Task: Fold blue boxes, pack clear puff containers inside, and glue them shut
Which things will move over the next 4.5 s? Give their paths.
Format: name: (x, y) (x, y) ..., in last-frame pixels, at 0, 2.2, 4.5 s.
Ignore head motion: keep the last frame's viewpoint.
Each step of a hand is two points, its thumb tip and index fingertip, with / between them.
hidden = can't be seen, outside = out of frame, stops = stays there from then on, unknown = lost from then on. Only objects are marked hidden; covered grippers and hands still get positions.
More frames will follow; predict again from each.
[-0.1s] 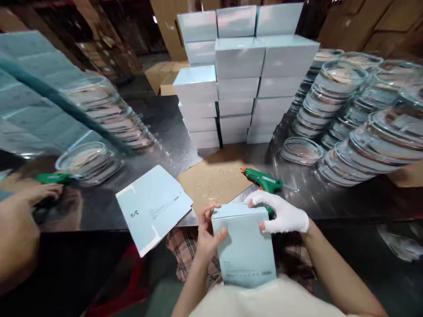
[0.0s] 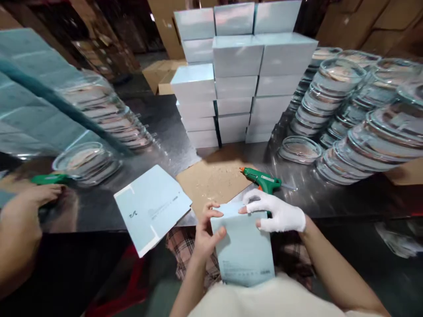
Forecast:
light blue carton: (243, 245) hidden (235, 228)
right hand: (254, 226)/(241, 214) (274, 203)/(267, 173) (261, 182)/(259, 191)

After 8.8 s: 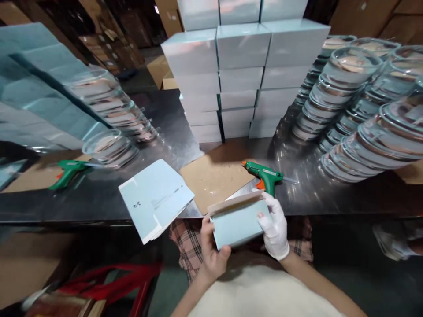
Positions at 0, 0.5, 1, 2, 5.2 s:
light blue carton: (239, 220) (229, 225) (239, 226) (236, 229) hidden
green hot glue gun: (264, 175) (264, 176) (291, 186) (265, 178) (267, 171)
left hand: (225, 247)/(219, 227) (221, 227)/(216, 219) (232, 212)/(228, 204) (221, 217)/(215, 208) unknown
right hand: (256, 210)/(259, 194) (265, 192)/(270, 191) (272, 202)/(270, 193) (265, 180)/(268, 193) (285, 197)/(270, 174)

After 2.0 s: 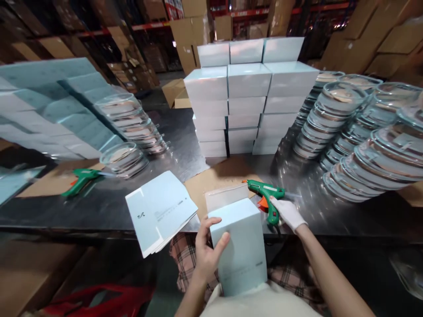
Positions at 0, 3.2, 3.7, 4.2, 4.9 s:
light blue carton: (238, 245) hidden (235, 213) (234, 214) (231, 238)
green hot glue gun: (267, 194) (269, 186) (269, 186) (269, 186) (274, 186)
clear puff container: (412, 120) hidden (238, 215) hidden hidden
right hand: (267, 195)/(270, 208) (286, 212)/(273, 189) (265, 220)/(257, 197) (252, 203)/(262, 186) (274, 200)/(278, 200)

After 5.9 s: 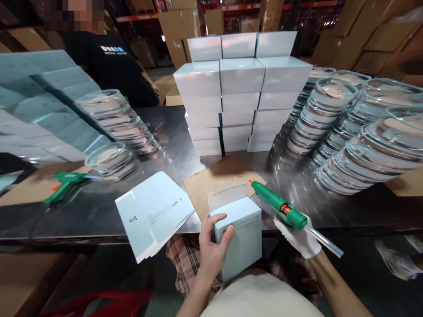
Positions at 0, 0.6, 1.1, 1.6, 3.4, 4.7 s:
light blue carton: (238, 236) (242, 237) (236, 244) (225, 221) (288, 48) (288, 48)
light blue carton: (154, 213) (154, 213) (154, 213) (154, 213) (132, 218) (246, 268)
green hot glue gun: (279, 205) (263, 189) stops
left hand: (229, 225)/(225, 218) (228, 225)/(221, 218) (219, 219)/(216, 220) (191, 200)/(195, 200) (112, 227)/(96, 232) (247, 300)/(242, 244)
right hand: (273, 215)/(278, 217) (247, 199)/(243, 194) (248, 229)/(240, 214) (248, 241)/(249, 235) (283, 170)/(278, 171) (301, 259)/(277, 281)

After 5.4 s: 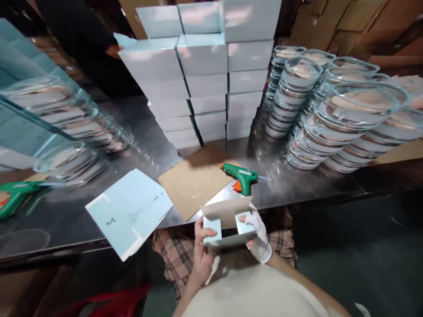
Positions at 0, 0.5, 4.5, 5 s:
light blue carton: (229, 225) (215, 229) (194, 199) (204, 199)
clear puff container: (364, 104) (364, 104) hidden (263, 165)
left hand: (211, 247)/(214, 236) (205, 234)/(203, 225) (195, 213)/(166, 202) (220, 224)/(203, 179)
right hand: (247, 238)/(240, 216) (246, 191)/(253, 192) unknown

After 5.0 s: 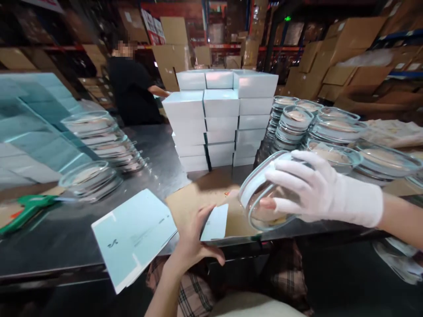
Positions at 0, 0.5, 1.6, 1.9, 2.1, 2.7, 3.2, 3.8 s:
light blue carton: (213, 222) (217, 223) (214, 248) (223, 245) (225, 246) (223, 249) (226, 251) (225, 258)
green hot glue gun: (249, 208) (249, 208) (248, 199) (263, 204) (252, 236) (250, 198) (238, 194) (238, 194)
clear puff container: (270, 192) (215, 221) hidden hidden hidden hidden hidden hidden
left hand: (226, 250)/(213, 202) (196, 246)/(194, 224) (201, 242)/(195, 237) (215, 231)/(210, 224) (221, 230)/(217, 222) (212, 235)/(206, 228) (212, 238)/(205, 232) (204, 236)/(207, 236)
right hand: (271, 207)/(257, 205) (257, 214)/(251, 200) (250, 209)/(255, 210) (253, 223)/(252, 215) (245, 245)/(249, 245) (246, 208)/(245, 212) (229, 208)/(226, 204) (234, 239)/(222, 230)

